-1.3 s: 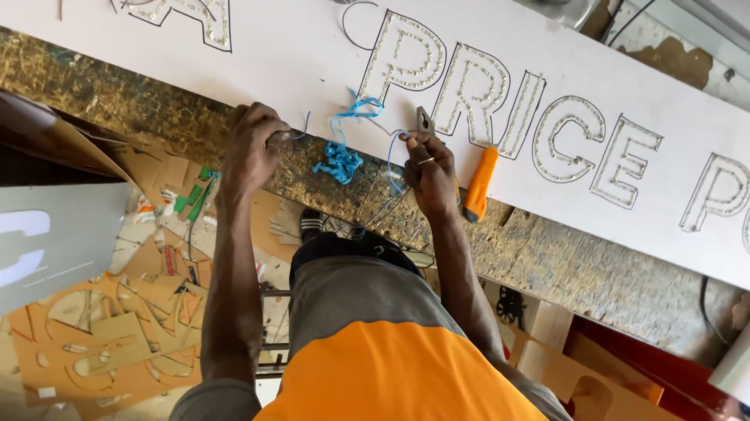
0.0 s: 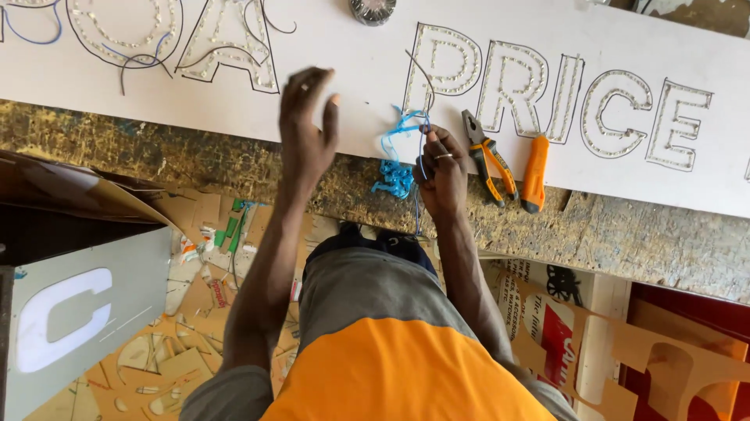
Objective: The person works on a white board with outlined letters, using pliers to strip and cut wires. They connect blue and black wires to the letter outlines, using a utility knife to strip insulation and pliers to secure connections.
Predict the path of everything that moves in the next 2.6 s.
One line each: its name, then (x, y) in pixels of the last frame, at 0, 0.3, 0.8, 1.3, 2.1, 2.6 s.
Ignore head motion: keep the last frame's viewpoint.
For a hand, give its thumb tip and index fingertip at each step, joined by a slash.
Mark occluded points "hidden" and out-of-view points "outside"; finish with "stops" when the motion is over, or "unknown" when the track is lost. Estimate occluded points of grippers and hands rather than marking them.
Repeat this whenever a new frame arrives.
blue and black wires: (424, 126) (362, 155) (337, 155) (368, 157) (403, 172) (448, 159)
left hand: (333, 98)/(336, 78) (378, 152)/(382, 141) (314, 133)/(325, 135) (365, 169)/(370, 179) (397, 173)/(401, 184) (440, 168)/(444, 161)
right hand: (429, 139)/(422, 136) (386, 153)/(377, 151) (361, 173)/(352, 174) (372, 158)/(357, 145) (418, 143)/(405, 144) (471, 180)/(489, 161)

